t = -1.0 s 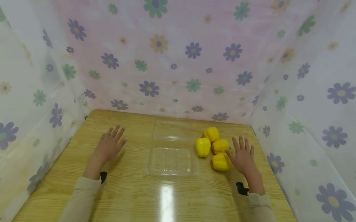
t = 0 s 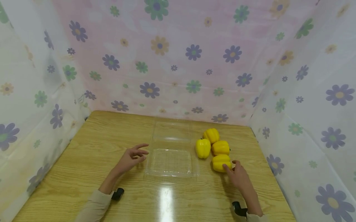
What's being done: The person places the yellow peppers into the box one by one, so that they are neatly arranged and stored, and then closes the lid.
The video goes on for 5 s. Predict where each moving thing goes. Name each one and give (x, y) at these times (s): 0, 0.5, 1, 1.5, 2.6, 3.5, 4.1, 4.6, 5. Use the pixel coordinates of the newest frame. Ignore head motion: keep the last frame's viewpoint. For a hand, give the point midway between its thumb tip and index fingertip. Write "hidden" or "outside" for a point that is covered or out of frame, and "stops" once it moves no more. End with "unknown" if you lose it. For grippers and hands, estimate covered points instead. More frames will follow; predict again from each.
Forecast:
right hand: (232, 164) (231, 165) (228, 162) (225, 161) (221, 160) (221, 161) (222, 163) stops

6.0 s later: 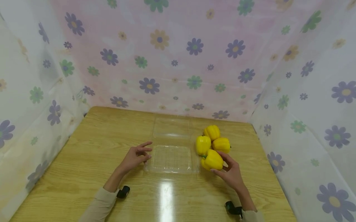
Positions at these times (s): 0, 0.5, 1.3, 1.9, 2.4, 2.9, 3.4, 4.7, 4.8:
yellow bell pepper: (212, 160) (208, 160) (201, 159) (192, 160) (186, 158) (180, 158) (174, 155) (167, 149) (166, 149)
right hand: (217, 161) (214, 161) (207, 161) (197, 161) (189, 159) (183, 158) (177, 156) (168, 149) (168, 148)

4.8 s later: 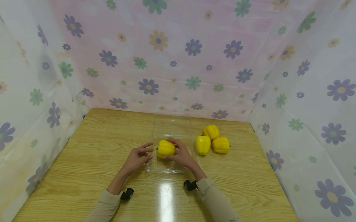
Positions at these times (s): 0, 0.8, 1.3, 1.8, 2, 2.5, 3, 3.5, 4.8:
right hand: (168, 149) (166, 147) (166, 146) (166, 146) (168, 145) (186, 139) (206, 143) (210, 146) (209, 145)

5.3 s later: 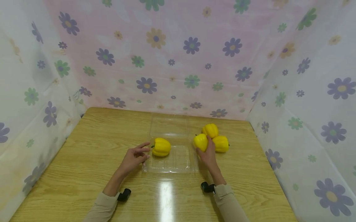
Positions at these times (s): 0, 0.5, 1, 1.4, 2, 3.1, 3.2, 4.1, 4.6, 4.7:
yellow bell pepper: (201, 142) (202, 145) (205, 145) (201, 147) (194, 148) (184, 148) (184, 148) (182, 148) stops
right hand: (206, 142) (207, 145) (209, 145) (206, 149) (200, 152) (188, 150) (188, 149) (185, 147) (184, 149) (183, 149)

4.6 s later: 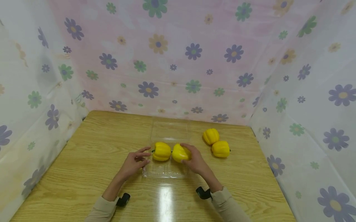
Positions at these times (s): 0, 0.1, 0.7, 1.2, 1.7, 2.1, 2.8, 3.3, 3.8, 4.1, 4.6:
right hand: (184, 153) (184, 153) (182, 154) (183, 152) (181, 151) (182, 151) (183, 150) (187, 152) (202, 153) (210, 155) (224, 155)

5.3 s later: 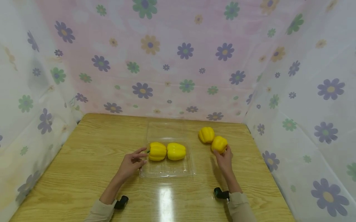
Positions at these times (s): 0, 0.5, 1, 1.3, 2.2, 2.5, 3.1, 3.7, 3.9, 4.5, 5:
yellow bell pepper: (219, 145) (219, 143) (220, 143) (220, 143) (219, 148) (217, 151) (211, 153) (212, 154) (212, 153) (211, 154) (209, 155)
right hand: (226, 147) (225, 145) (227, 143) (227, 143) (226, 148) (223, 150) (216, 152) (217, 152) (217, 152) (215, 152) (213, 153)

